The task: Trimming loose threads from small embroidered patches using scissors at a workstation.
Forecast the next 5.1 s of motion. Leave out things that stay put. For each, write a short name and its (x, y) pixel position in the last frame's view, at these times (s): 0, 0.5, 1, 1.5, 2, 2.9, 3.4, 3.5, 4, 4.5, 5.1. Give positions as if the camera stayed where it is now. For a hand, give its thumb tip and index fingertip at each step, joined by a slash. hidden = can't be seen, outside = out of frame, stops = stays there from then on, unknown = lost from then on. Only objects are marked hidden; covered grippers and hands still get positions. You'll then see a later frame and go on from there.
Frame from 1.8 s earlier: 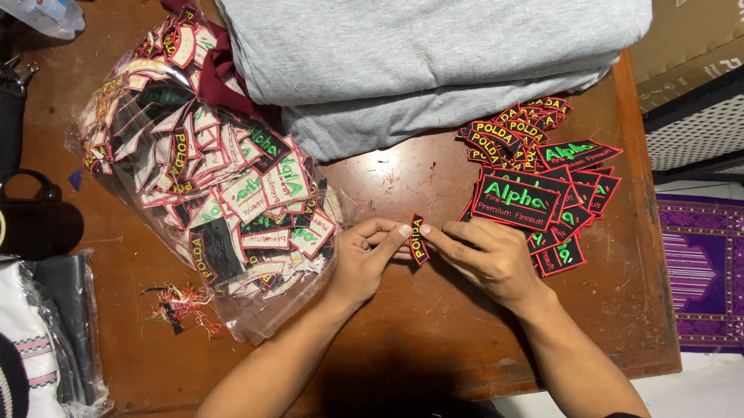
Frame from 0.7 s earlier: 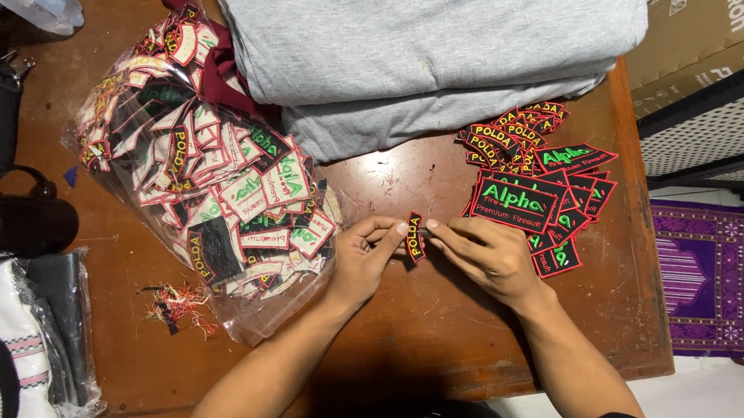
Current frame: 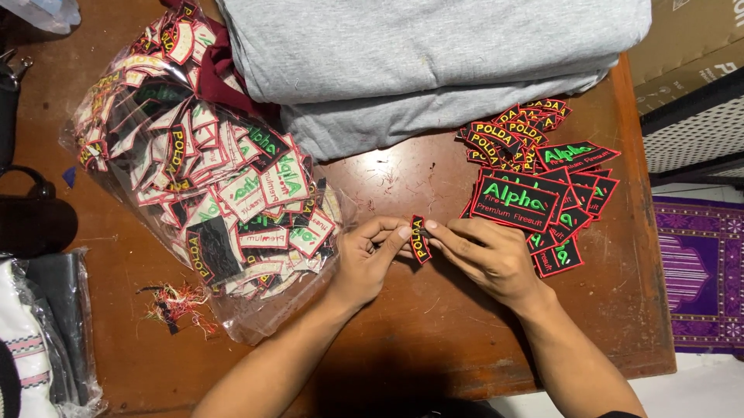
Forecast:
yellow-handled thread snips: (429, 235) (430, 228) (429, 230) (430, 230) (431, 230) hidden hidden hidden hidden hidden (456, 212)
right hand: (438, 241)/(427, 229) (439, 236)/(430, 226) (439, 236)/(431, 226) (442, 238)/(432, 228) (440, 237)/(431, 227) (443, 237)/(429, 227) (435, 240)/(425, 229) (438, 242)/(426, 230) (437, 243)/(428, 230) (436, 243)/(425, 232) (453, 219)/(454, 196)

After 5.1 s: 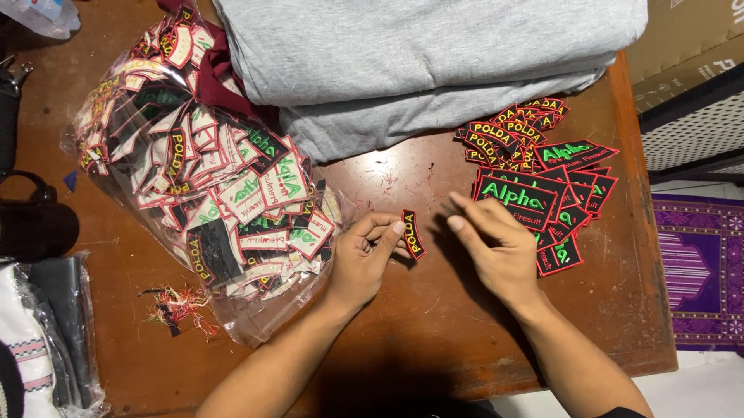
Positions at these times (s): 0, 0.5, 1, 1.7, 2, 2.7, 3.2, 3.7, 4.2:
curved black POLDA patch: (412, 235) (425, 256) (426, 242) (430, 241) (431, 250) (417, 235) (417, 237) stops
yellow-handled thread snips: (453, 211) (464, 234) (465, 235) (476, 229) (464, 229) (442, 233) (432, 241) stops
left hand: (397, 227)/(403, 225) (419, 244)/(424, 242) (426, 253)/(430, 244) (427, 251)/(431, 245) (428, 254)/(428, 248) (420, 241)/(415, 224) (416, 237)/(416, 228) stops
right hand: (451, 219)/(451, 195) (433, 237)/(433, 236) (431, 234)/(432, 234) (444, 228)/(442, 230) (433, 234)/(431, 244) (438, 240)/(437, 219) (438, 244)/(431, 231) (437, 247)/(426, 237) (434, 247)/(425, 236)

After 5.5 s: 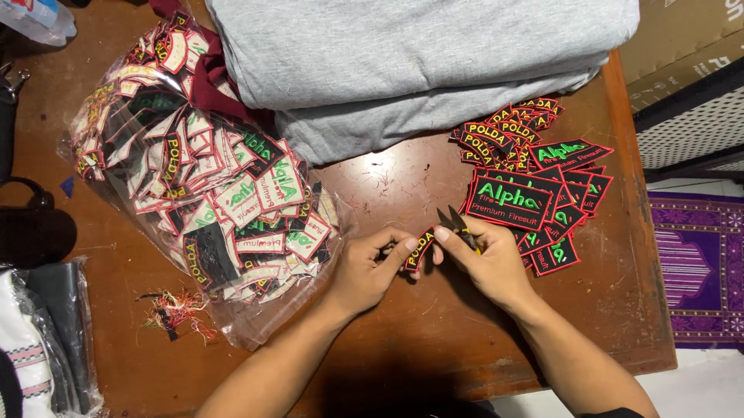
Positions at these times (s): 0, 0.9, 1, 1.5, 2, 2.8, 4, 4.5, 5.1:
curved black POLDA patch: (420, 250) (409, 237) (408, 236) (416, 241) (416, 235) (414, 239) stops
yellow-handled thread snips: (462, 231) (434, 233) (433, 231) (457, 246) (455, 256) (460, 227) (448, 226) (446, 226) (452, 223)
left hand: (421, 242)/(428, 248) (400, 230)/(406, 223) (401, 232)/(406, 225) (410, 238)/(404, 222) (415, 243)/(417, 216) (411, 238)/(411, 228) stops
right hand: (436, 231)/(435, 241) (425, 244)/(423, 218) (426, 242)/(424, 216) (426, 249)/(443, 238) (430, 250)/(448, 253) (437, 236)/(444, 217) (433, 237)/(428, 224) (433, 237)/(427, 226) (438, 233)/(435, 221)

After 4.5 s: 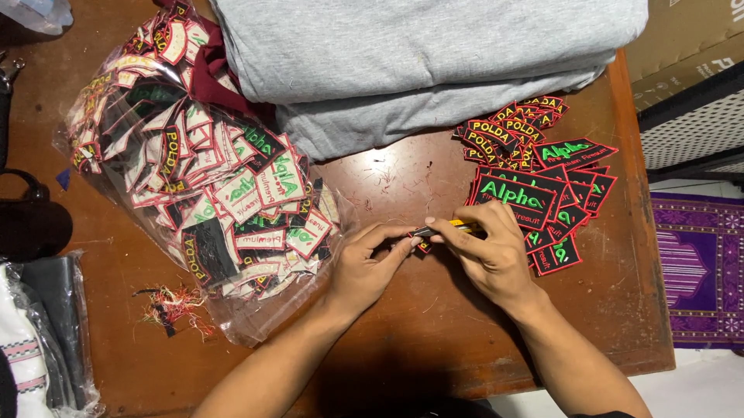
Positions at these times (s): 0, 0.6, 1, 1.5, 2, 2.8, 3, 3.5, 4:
left hand: (413, 240)/(418, 230) (414, 238)/(416, 226) (414, 238)/(417, 226) (414, 239)/(417, 227) (411, 235)/(413, 219) (414, 236)/(407, 226) stops

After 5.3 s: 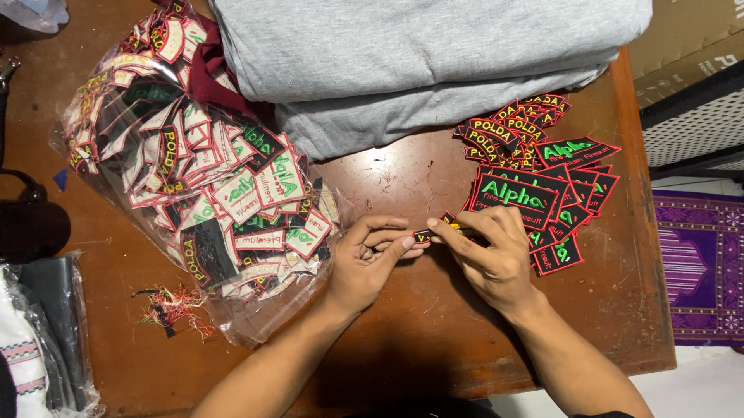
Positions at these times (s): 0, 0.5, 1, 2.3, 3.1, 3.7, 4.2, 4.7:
curved black POLDA patch: (428, 233) (429, 233) (429, 223) (427, 232) (424, 241) (421, 242) (422, 240) (411, 230)
yellow-handled thread snips: (449, 228) (450, 227) (482, 212) (456, 236) (458, 239) (457, 245) (461, 241) (458, 227)
left hand: (410, 241)/(405, 224) (411, 241)/(406, 226) (403, 232)/(411, 220) (418, 236)/(428, 240) (414, 238)/(423, 237) (407, 236)/(420, 232) (417, 245)/(424, 237) (406, 232)/(414, 223)
right hand: (442, 234)/(431, 225) (440, 236)/(432, 225) (477, 214)/(465, 198) (429, 243)/(430, 235) (438, 247)/(434, 240) (435, 248)/(432, 243) (439, 239)/(436, 241) (464, 225)/(450, 198)

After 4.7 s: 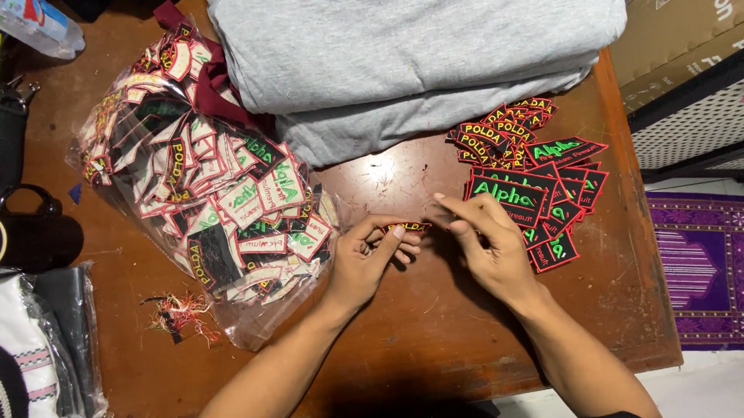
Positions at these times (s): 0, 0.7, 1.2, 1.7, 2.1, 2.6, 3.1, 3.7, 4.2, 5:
curved black POLDA patch: (406, 228) (415, 247) (421, 248) (422, 249) (407, 231) (409, 234) stops
yellow-handled thread snips: (449, 222) (449, 261) (453, 251) (465, 234) (448, 223) (445, 224) stops
left hand: (401, 229)/(409, 221) (414, 249)/(426, 243) (415, 249)/(422, 247) (416, 249)/(422, 244) (401, 231)/(401, 220) (406, 234)/(405, 224) stops
right hand: (454, 220)/(441, 195) (428, 247)/(426, 239) (430, 247)/(430, 250) (445, 230)/(440, 228) (441, 227)/(432, 204) (434, 235)/(427, 218) stops

